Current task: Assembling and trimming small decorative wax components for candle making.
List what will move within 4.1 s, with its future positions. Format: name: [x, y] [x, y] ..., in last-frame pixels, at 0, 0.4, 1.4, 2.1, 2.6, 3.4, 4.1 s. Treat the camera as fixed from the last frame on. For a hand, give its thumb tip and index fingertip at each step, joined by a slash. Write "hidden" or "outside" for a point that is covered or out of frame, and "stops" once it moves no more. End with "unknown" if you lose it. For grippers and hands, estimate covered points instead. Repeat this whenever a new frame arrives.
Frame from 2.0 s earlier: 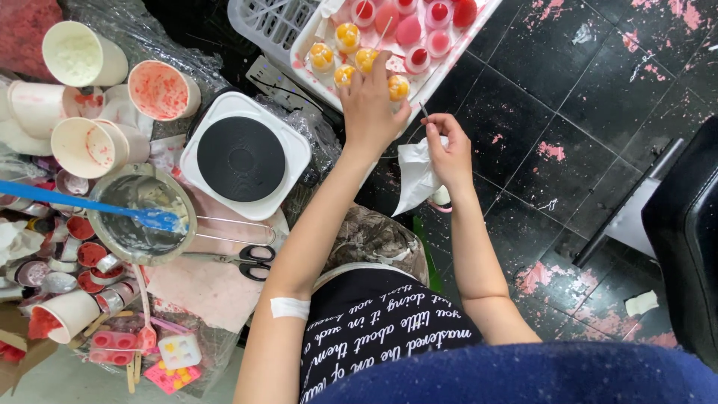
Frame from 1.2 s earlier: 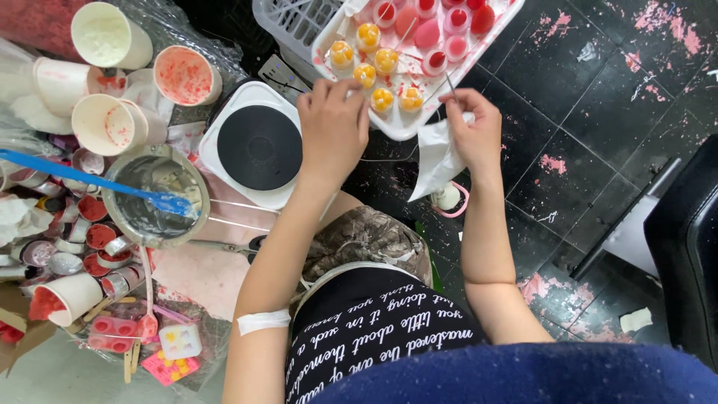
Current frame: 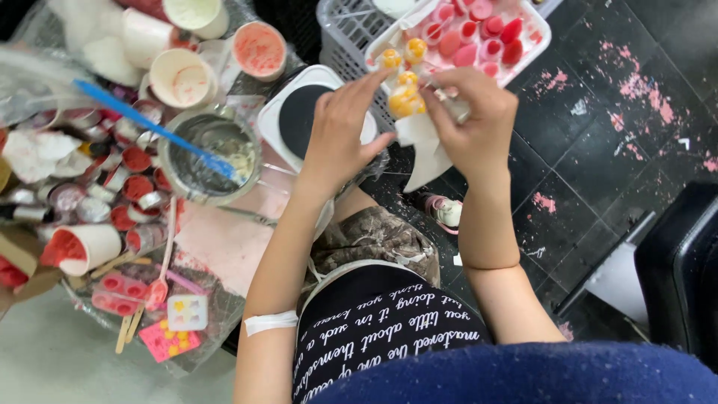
yellow and white paw-shaped candle: [404, 102] [251, 230] [208, 287] [208, 287] [212, 285] stops
black-handled scissors: hidden hidden [257, 251] [237, 278] [237, 285] [234, 284] [232, 273]
white paper tissue: [424, 148] [280, 275] [295, 276] [277, 286] [277, 288] [276, 287] [270, 277]
thin metal needle tool: [432, 89] [263, 231] hidden [244, 279] [246, 286] [248, 291] hidden
left hand: [390, 138]/[383, 69] [261, 251]/[223, 201] [196, 291]/[188, 286] [196, 291]/[192, 285] [214, 291]/[201, 286] [218, 289]/[206, 286] [213, 284]/[208, 284]
right hand: [427, 87]/[435, 78] [255, 233]/[239, 222] [275, 265]/[265, 238] [264, 296]/[244, 267] [264, 299]/[246, 270] [263, 291]/[242, 273] [261, 281]/[239, 262]

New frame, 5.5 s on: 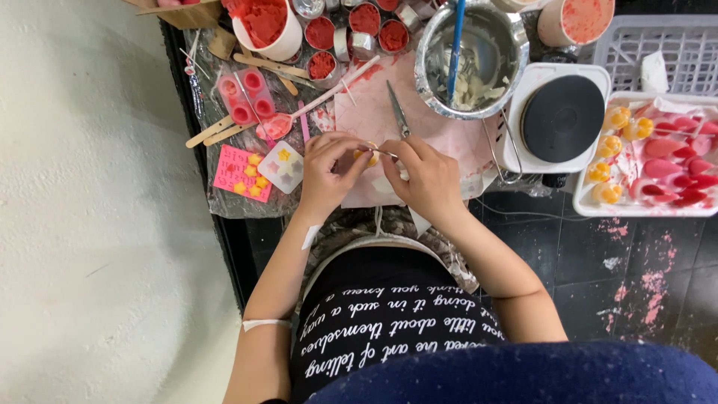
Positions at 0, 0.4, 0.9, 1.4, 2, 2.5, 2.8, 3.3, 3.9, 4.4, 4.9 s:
white paper tissue: [413, 208] [403, 200] [404, 198] [404, 198] [398, 196] [402, 198] [400, 197] [402, 204] [407, 207] [407, 203] [409, 196]
thin metal needle tool: [383, 153] [375, 154] [377, 155] [371, 155] [364, 152] [365, 152] [366, 151] [368, 150] [377, 155] hidden hidden

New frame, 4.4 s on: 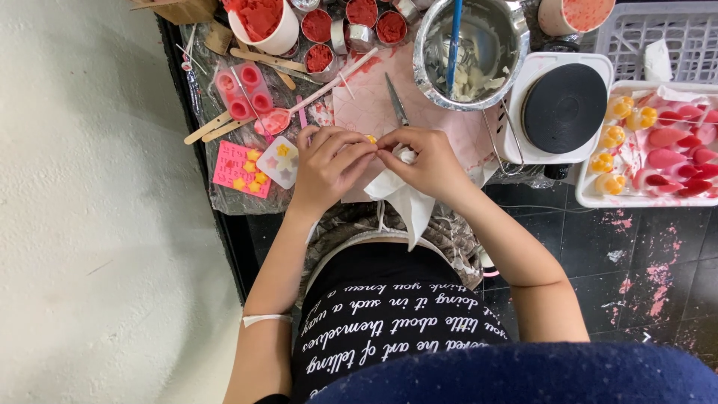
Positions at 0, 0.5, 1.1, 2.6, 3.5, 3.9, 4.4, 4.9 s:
white paper tissue: [405, 200] [406, 193] [386, 171] [419, 200] [385, 167] [382, 170] [415, 200] [413, 198]

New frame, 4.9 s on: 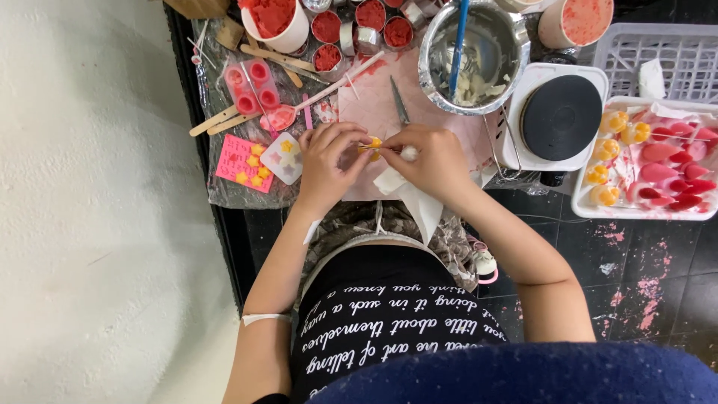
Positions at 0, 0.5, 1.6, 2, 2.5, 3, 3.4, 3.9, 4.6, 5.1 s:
white paper tissue: [415, 200] [423, 190] [409, 201] [403, 189] stops
right hand: [384, 154]/[386, 147] [385, 146]/[386, 146] [388, 160]/[388, 144] [386, 151]/[390, 146] [388, 152]/[375, 144] [388, 148]/[387, 144] [388, 151]/[375, 143] [383, 145]/[379, 138] stops

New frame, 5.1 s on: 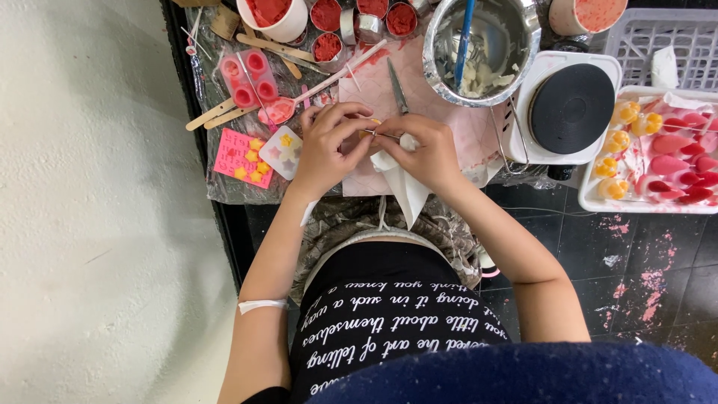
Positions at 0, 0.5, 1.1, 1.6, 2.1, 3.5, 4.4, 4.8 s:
white paper tissue: [404, 185] [399, 180] [398, 180] [399, 183] [397, 181] [435, 195] [420, 188] [429, 189]
thin metal needle tool: [376, 134] hidden hidden [371, 133] [368, 132] [419, 140] [405, 130] [426, 132]
left hand: [370, 138]/[371, 128] [370, 138]/[372, 127] [368, 136]/[368, 128] [370, 139]/[367, 130] [369, 138]/[367, 129] [372, 144]/[370, 129] [367, 155]/[355, 94] [365, 145]/[363, 102]
right hand: [379, 141]/[381, 127] [381, 137]/[380, 130] [378, 133]/[380, 126] [381, 137]/[382, 129] [381, 136]/[382, 134] [435, 156]/[437, 147] [423, 147]/[426, 137] [442, 147]/[442, 139]

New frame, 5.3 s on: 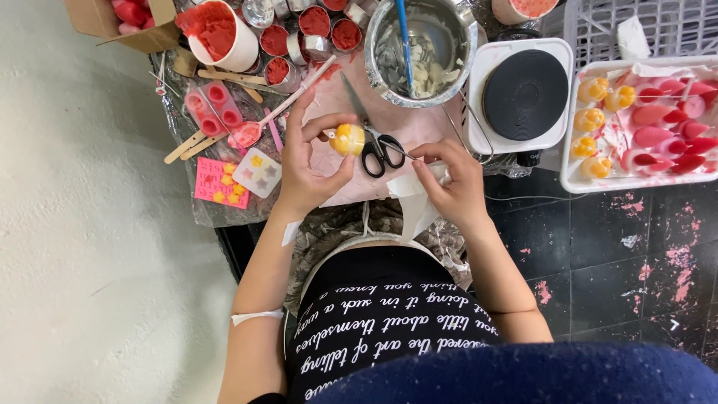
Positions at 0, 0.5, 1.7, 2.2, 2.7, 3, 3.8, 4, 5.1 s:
yellow and white paw-shaped candle: [348, 139] [389, 125] [679, 134] [690, 137] [703, 140] stops
yellow and white paw-shaped candle: [597, 167] [597, 167] [597, 167] [597, 167] [597, 167] [598, 171] [446, 153] [352, 162] [304, 177]
white paper tissue: [413, 200] [439, 191] [609, 241] [588, 221] [579, 217] [580, 218] [481, 235] [410, 235] [361, 224]
thin metal needle tool: [397, 150] [427, 143] [646, 208] [629, 187] [619, 184] [622, 186] [459, 178] [381, 172] [324, 174]
left hand: [352, 157]/[310, 90] [385, 147]/[357, 79] [592, 145]/[649, 121] [598, 167]/[627, 165] [587, 159]/[596, 160] [583, 171]/[620, 162] [419, 178]/[450, 108] [348, 180]/[350, 125] [307, 177]/[307, 163]
right hand: [416, 162]/[416, 153] [444, 157]/[446, 149] [648, 227]/[649, 226] [626, 204]/[625, 205] [616, 201]/[615, 202] [620, 201]/[618, 201] [478, 197]/[487, 186] [397, 189]/[403, 180] [326, 176]/[318, 167]

